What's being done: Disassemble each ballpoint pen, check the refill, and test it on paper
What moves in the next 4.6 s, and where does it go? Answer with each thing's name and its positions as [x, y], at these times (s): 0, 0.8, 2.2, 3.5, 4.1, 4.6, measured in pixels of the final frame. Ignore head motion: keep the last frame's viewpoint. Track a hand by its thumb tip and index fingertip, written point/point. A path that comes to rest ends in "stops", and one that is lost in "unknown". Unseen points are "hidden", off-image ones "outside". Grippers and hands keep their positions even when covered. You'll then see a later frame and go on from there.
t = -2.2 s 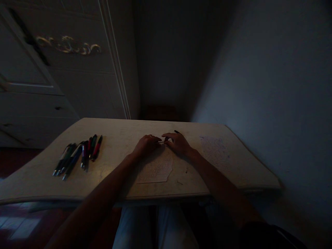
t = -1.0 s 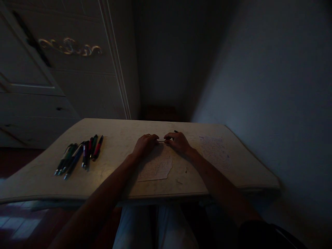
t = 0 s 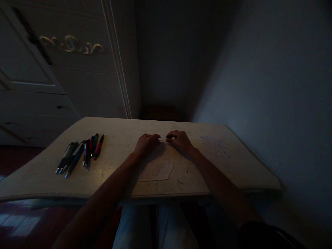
black pen grip section: hidden hidden [182, 128] [173, 134] [165, 137] [165, 137]
right hand: [167, 141]/[165, 138] [167, 140]/[165, 137] [177, 129]/[178, 124] [174, 135]/[172, 134] [167, 138]/[165, 137] [168, 135]/[168, 135]

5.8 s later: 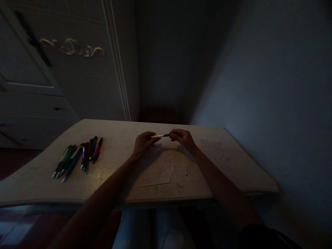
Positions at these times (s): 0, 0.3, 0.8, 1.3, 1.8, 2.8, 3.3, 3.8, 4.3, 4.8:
left hand: [161, 138]/[156, 136] [159, 134]/[158, 140] [160, 138]/[156, 130] [158, 136]/[155, 133] [156, 134]/[154, 135] [154, 131]/[154, 140] [153, 130]/[154, 135] [159, 135]/[155, 132] [157, 137]/[155, 136] [155, 138]/[156, 138]

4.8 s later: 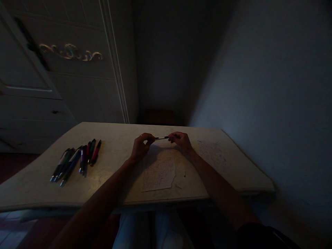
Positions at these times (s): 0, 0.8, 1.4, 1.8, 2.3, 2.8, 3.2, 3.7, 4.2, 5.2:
left hand: [154, 140]/[154, 140] [150, 139]/[151, 138] [149, 139]/[151, 138] [151, 140]/[151, 139] [154, 140]/[151, 134] [152, 136]/[151, 141] [152, 135]/[150, 133] [155, 138]/[150, 132] [155, 140]/[152, 135] [152, 136]/[153, 142]
right hand: [168, 135]/[169, 138] [172, 140]/[170, 140] [171, 138]/[171, 137] [170, 139]/[170, 137] [170, 136]/[170, 136] [172, 135]/[172, 135] stops

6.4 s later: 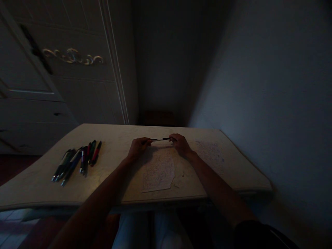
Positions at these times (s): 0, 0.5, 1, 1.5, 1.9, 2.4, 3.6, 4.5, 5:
white pen barrel with refill: [157, 140] [157, 137] [141, 136] [135, 140] [135, 141] [135, 140] [175, 134] [168, 145] [167, 146]
black pen grip section: [166, 139] [166, 139] [148, 144] [144, 150] [145, 150] [145, 148] [164, 139] [158, 148] [158, 150]
small silver pen tip: hidden hidden [152, 147] [147, 154] [148, 154] [149, 151] [160, 141] [154, 150] [154, 152]
left hand: [152, 141]/[152, 143] [152, 136]/[152, 137] [134, 129]/[139, 130] [132, 132]/[132, 134] [130, 133]/[130, 135] [131, 132]/[131, 135] [151, 134]/[149, 129] [147, 145]/[148, 143] [150, 144]/[152, 142]
right hand: [171, 140]/[168, 141] [170, 139]/[168, 142] [168, 136]/[165, 142] [166, 137]/[164, 144] [166, 138]/[164, 145] [166, 137]/[164, 145] [162, 138]/[164, 139] [157, 148]/[157, 149] [156, 150]/[156, 151]

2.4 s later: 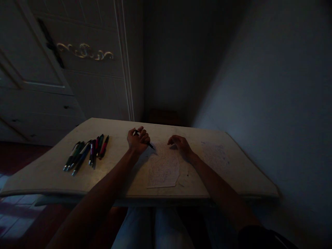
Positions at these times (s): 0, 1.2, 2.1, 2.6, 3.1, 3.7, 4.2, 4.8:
white pen barrel with refill: [141, 136] [181, 133] [174, 143] [173, 145] [172, 146] [177, 139] [175, 140] [174, 141]
black pen grip section: [150, 145] [170, 137] [164, 146] [163, 148] [163, 148] [167, 141] [166, 145] [165, 145]
small silver pen tip: [154, 149] [166, 139] [160, 148] [159, 150] [160, 150] [163, 142] [162, 146] [162, 147]
left hand: [138, 129]/[138, 132] [158, 132]/[156, 126] [153, 142]/[154, 140] [155, 141]/[157, 140] [155, 142]/[157, 140] [155, 142]/[157, 141] [155, 145]/[157, 144] [156, 145]/[158, 144]
right hand: [172, 136]/[169, 144] [169, 137]/[170, 138] [162, 146]/[163, 146] [162, 148]/[161, 149] [162, 149]/[161, 150] [166, 140]/[167, 141] [164, 145]/[164, 146] [164, 146]/[163, 147]

